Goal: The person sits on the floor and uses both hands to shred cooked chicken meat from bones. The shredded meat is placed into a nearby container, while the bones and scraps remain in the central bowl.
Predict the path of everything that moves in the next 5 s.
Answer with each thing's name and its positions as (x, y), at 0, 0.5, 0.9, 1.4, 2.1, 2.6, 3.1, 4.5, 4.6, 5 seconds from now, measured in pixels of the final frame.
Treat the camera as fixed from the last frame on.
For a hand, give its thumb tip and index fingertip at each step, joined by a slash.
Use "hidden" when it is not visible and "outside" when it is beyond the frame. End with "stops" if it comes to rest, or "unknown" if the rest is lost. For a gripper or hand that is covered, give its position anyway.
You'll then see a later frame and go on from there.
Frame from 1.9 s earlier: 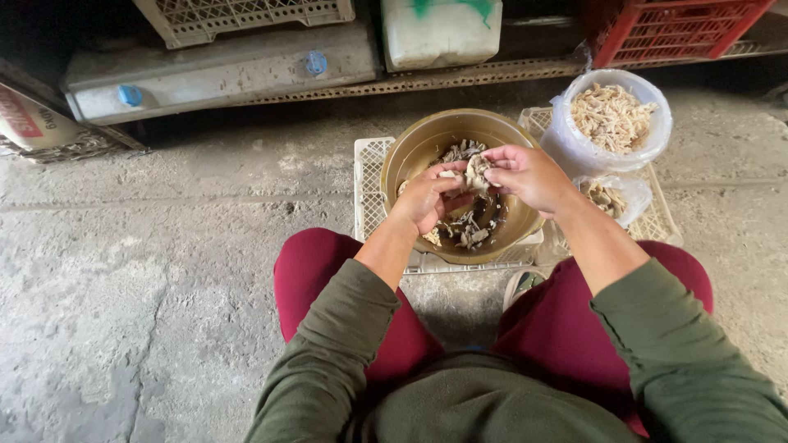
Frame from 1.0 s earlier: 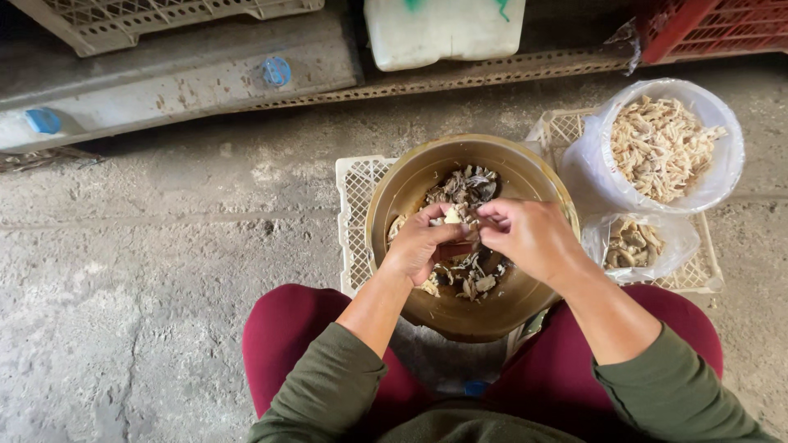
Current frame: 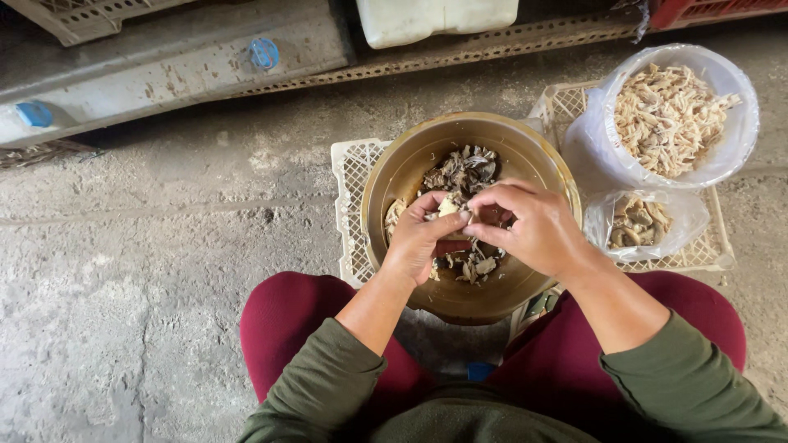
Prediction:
left hand: (461, 215)/(456, 201) (459, 215)/(453, 204) (467, 226)/(462, 205) (459, 220)/(451, 198) (468, 221)/(468, 207) (468, 215)/(468, 209) (459, 215)/(457, 209) (467, 216)/(458, 198) (463, 208)/(458, 194) (446, 202)/(446, 187)
right hand: (470, 228)/(473, 203) (496, 193)/(492, 184) (484, 227)/(478, 202) (512, 188)/(503, 179) (480, 226)/(477, 206) (491, 205)/(475, 201) (476, 221)/(467, 209) (479, 214)/(472, 197) (477, 211)/(469, 192) (501, 191)/(491, 174)

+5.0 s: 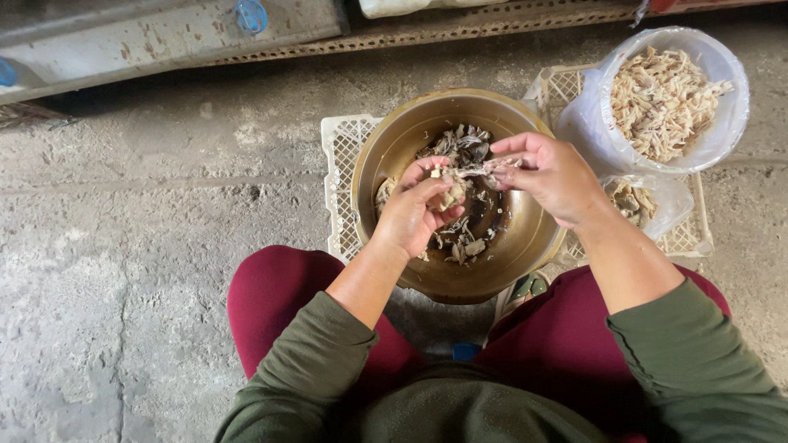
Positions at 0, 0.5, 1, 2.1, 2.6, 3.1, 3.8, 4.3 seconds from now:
pale cooked chicken piece: (451, 188) (462, 192) (457, 186) (459, 177) (447, 180) (468, 179) (484, 183) (477, 180)
left hand: (445, 181)/(445, 166) (467, 203)/(467, 180) (460, 185)/(463, 184) (459, 181)/(458, 172) (455, 180)/(457, 165) (460, 187)/(462, 171) (471, 188)/(466, 183) (466, 195)/(465, 173)
right hand: (501, 172)/(492, 154) (497, 179)/(488, 166) (477, 207)/(458, 173) (485, 196)/(480, 177) (466, 196)/(469, 165) (481, 189)/(478, 175) (480, 199)/(469, 173) (488, 180)/(476, 169)

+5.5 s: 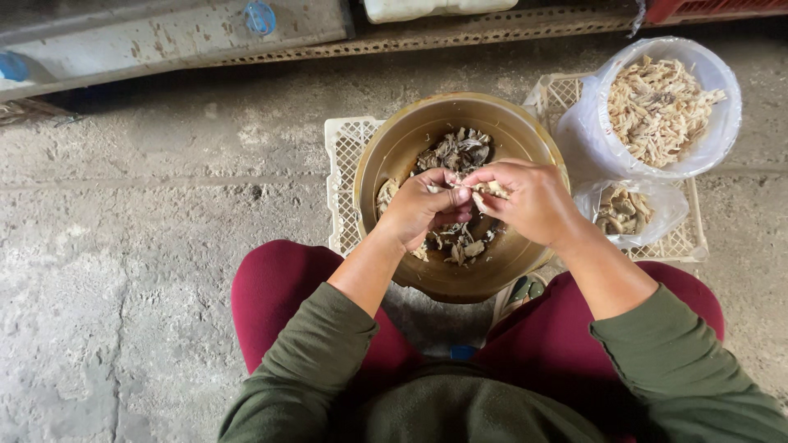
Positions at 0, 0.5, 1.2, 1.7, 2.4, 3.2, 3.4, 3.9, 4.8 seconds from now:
pale cooked chicken piece: (474, 187) (453, 186) (450, 190) (437, 158) (467, 174) (457, 176) (451, 172) (458, 180) (460, 180)
left hand: (463, 188)/(463, 188) (465, 189)/(466, 185) (467, 201)/(464, 190) (449, 154)/(446, 134) (468, 183)/(470, 164) (465, 179)/(465, 169) (456, 172)/(459, 168) (472, 187)/(473, 171) (449, 172)/(468, 168)
right hand: (475, 194)/(467, 181) (496, 172)/(494, 161) (477, 187)/(475, 182) (520, 152)/(511, 148) (485, 188)/(475, 154) (485, 179)/(473, 158) (484, 193)/(468, 159) (478, 190)/(476, 179) (480, 195)/(464, 163)

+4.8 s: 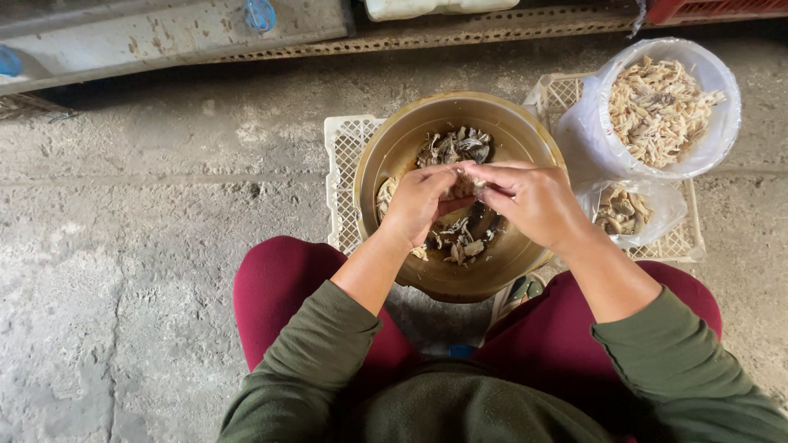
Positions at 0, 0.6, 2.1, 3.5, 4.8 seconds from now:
pale cooked chicken piece: (463, 180) (468, 180) (452, 185) (393, 186) hidden
clump of chicken meat scraps: (464, 247) (464, 247) (464, 247) (464, 247) (478, 233)
left hand: (452, 171)/(470, 167) (461, 182)/(467, 174) (447, 164)/(468, 162) (392, 175)/(397, 165) (433, 200)/(436, 196)
right hand: (482, 194)/(467, 163) (491, 181)/(480, 172) (528, 146)/(526, 140) (441, 199)/(444, 195) (476, 225)/(481, 218)

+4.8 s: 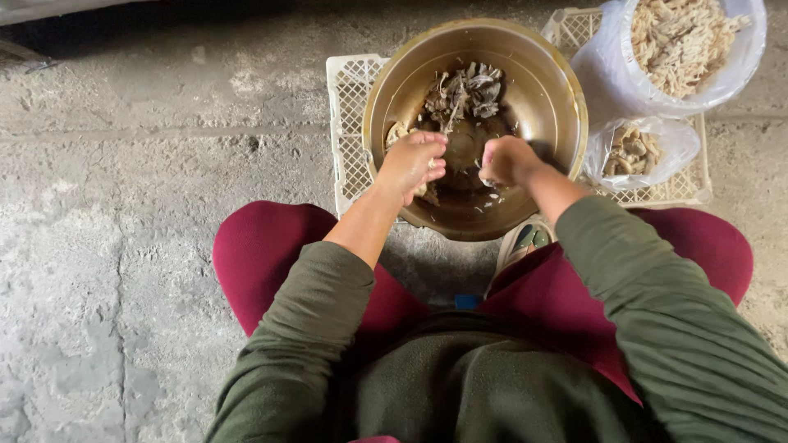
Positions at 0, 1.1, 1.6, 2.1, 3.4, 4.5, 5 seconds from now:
pale cooked chicken piece: hidden (439, 125) (450, 132) (455, 136) (453, 130) (450, 125) (416, 123)
clump of chicken meat scraps: (489, 180) (484, 121) (477, 130) (483, 127) (483, 120) (527, 127) hidden
left hand: (442, 146)/(445, 142) (471, 143)/(463, 117) (469, 140)/(474, 131) (468, 149)/(468, 138) (472, 140)/(469, 130) (485, 131)/(472, 128) (443, 125)/(429, 129)
right hand: (484, 175)/(489, 169) (493, 119)/(485, 115) (489, 138)/(486, 127) (486, 142)/(479, 127) (491, 133)/(477, 122) (526, 100)/(516, 104) (705, 13)/(705, 8)

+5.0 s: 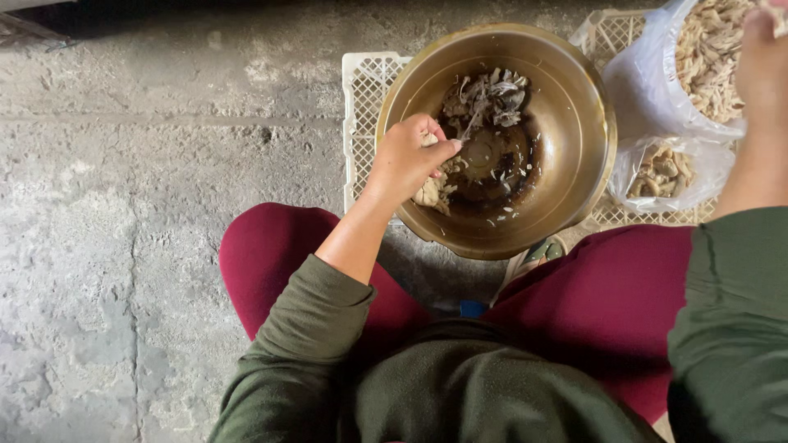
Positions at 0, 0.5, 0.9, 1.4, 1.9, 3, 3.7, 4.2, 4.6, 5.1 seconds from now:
pale cooked chicken piece: (428, 140) hidden hidden hidden hidden (457, 149) (467, 148) (462, 146) stops
small chicken meat bits: hidden hidden hidden hidden (501, 210) (493, 146) (496, 146) (502, 144) (501, 149) (514, 144)
left hand: (457, 145)/(442, 147) (435, 167)/(431, 159) (435, 168)/(431, 161) (442, 165)/(437, 156) (446, 164)/(439, 157) (485, 159)/(479, 148) (497, 153)/(494, 146) (495, 148)/(494, 145) stops
right hand: (759, 27)/(760, 21) (453, 198)/(444, 165) (487, 204)/(475, 189) (471, 214)/(479, 202) (512, 208)/(492, 206) (508, 151)/(502, 138) (508, 154)/(509, 139) (521, 152)/(500, 130) (508, 156)/(503, 137) (526, 138)/(506, 131)

